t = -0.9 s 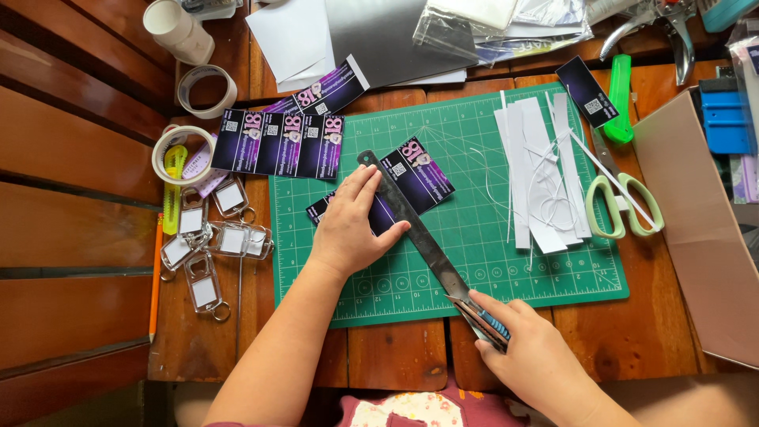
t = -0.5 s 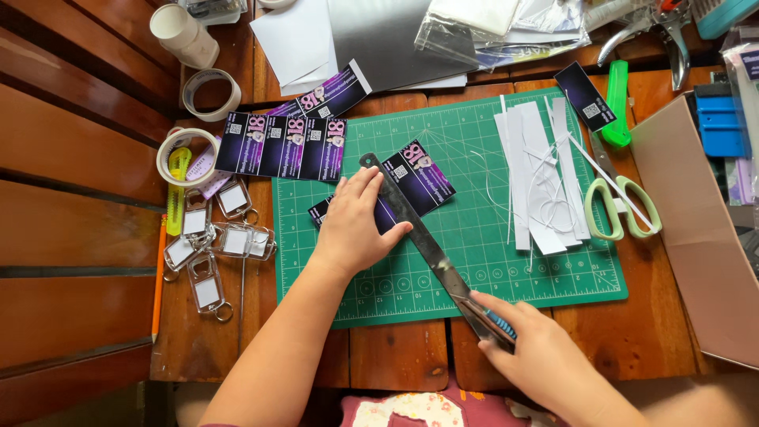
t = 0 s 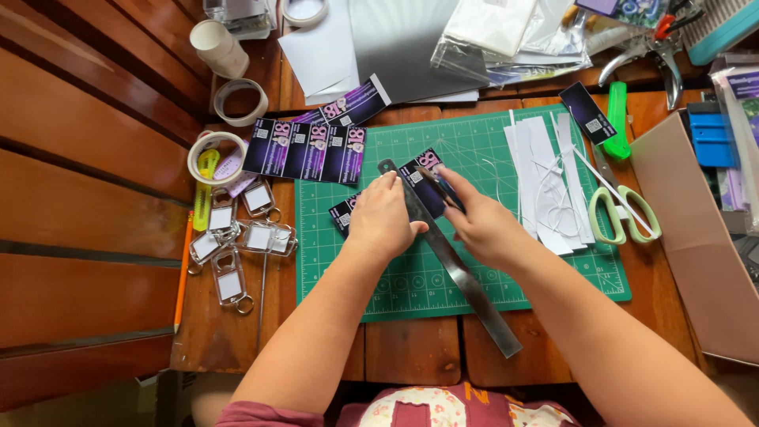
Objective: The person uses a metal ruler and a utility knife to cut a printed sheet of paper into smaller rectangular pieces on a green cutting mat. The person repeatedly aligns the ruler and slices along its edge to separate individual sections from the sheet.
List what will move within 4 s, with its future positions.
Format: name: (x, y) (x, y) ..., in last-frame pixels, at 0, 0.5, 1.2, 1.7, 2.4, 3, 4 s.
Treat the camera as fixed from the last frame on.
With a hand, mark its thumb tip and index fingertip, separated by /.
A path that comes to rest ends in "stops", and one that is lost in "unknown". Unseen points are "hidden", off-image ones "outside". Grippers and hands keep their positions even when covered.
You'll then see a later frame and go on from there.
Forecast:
utility knife with blue grip: (441, 189) (416, 184) (413, 189) (427, 206) (489, 266) (511, 320) (509, 326)
left hand: (424, 231)/(396, 180) (419, 225)/(397, 180) (406, 206)/(401, 178) (424, 228)/(397, 179) (431, 228)/(398, 175) (424, 227)/(396, 178) (423, 226)/(397, 177)
right hand: (451, 210)/(440, 169) (419, 200)/(411, 171) (417, 199)/(403, 175) (440, 225)/(424, 199) (477, 289)/(483, 240) (500, 351)/(510, 320) (498, 351)/(504, 321)

